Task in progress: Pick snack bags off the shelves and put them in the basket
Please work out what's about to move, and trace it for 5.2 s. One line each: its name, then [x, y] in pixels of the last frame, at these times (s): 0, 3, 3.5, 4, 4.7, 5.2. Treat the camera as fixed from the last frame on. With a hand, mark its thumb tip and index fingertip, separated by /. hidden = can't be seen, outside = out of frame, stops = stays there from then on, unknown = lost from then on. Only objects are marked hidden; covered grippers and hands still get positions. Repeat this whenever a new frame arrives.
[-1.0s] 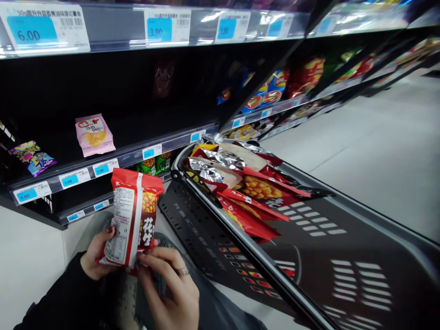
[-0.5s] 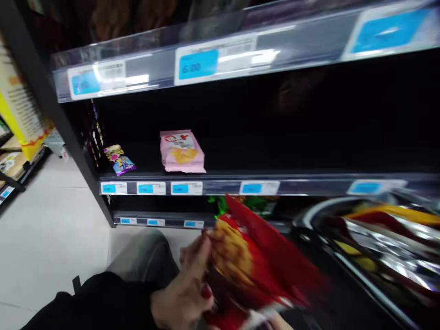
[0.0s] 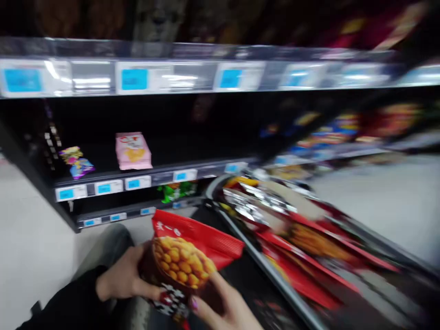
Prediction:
red peanut snack bag: [186, 266] [331, 322] stops
red peanut snack bag: hidden hidden hidden [142, 230] [190, 258] [169, 234]
left hand: [178, 296]/[184, 252] [169, 174]/[166, 173] unknown

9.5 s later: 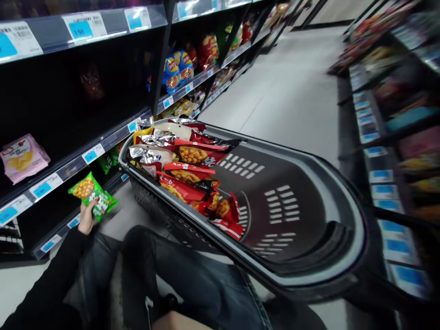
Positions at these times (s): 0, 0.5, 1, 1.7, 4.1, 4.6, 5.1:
green peanut snack bag: [93, 196] [70, 274] [98, 271] [113, 241] hidden [228, 186] [228, 186]
left hand: [97, 196]/[95, 193] [60, 297]/[63, 264] [95, 317]/[85, 246] [102, 268]/[89, 217] unknown

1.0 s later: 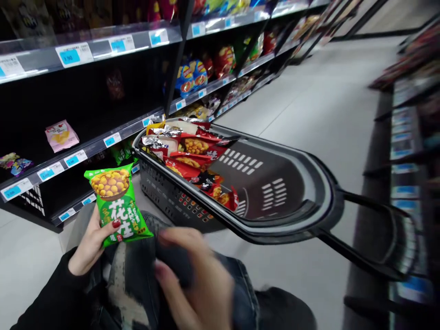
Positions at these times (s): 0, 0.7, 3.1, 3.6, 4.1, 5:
green peanut snack bag: [118, 204] [131, 181] hidden [228, 173] stops
left hand: [118, 219]/[108, 194] [123, 194]/[115, 169] unknown

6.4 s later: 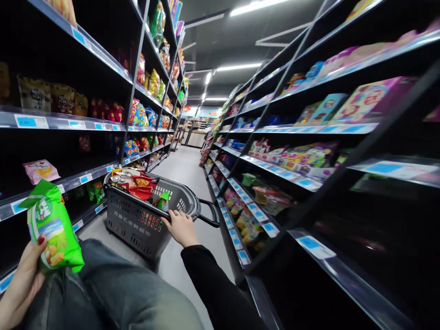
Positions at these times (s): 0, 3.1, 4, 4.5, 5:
green peanut snack bag: [53, 229] [170, 194] [172, 200] stops
green peanut snack bag: hidden hidden [88, 194] [118, 207] [120, 227]
right hand: [163, 216]/[167, 213] [169, 197]/[182, 196] unknown

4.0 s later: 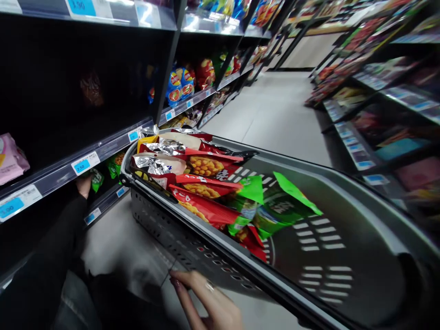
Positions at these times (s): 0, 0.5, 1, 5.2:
green peanut snack bag: [96, 180] [130, 235] [134, 291] [247, 183]
left hand: [95, 172]/[92, 171] [120, 249]/[125, 223] unknown

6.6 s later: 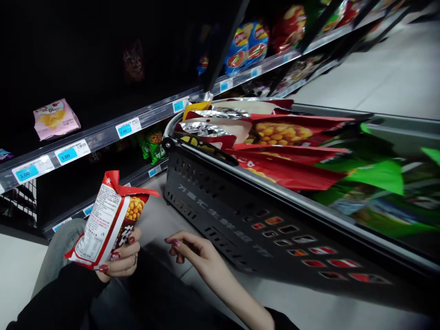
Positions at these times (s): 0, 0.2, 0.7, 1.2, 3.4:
red peanut snack bag: [110, 223] [110, 217] [110, 216] [143, 257] hidden
left hand: [117, 219]/[126, 240] [124, 216]/[128, 228] [126, 217]/[126, 216] [132, 222]/[145, 234] unknown

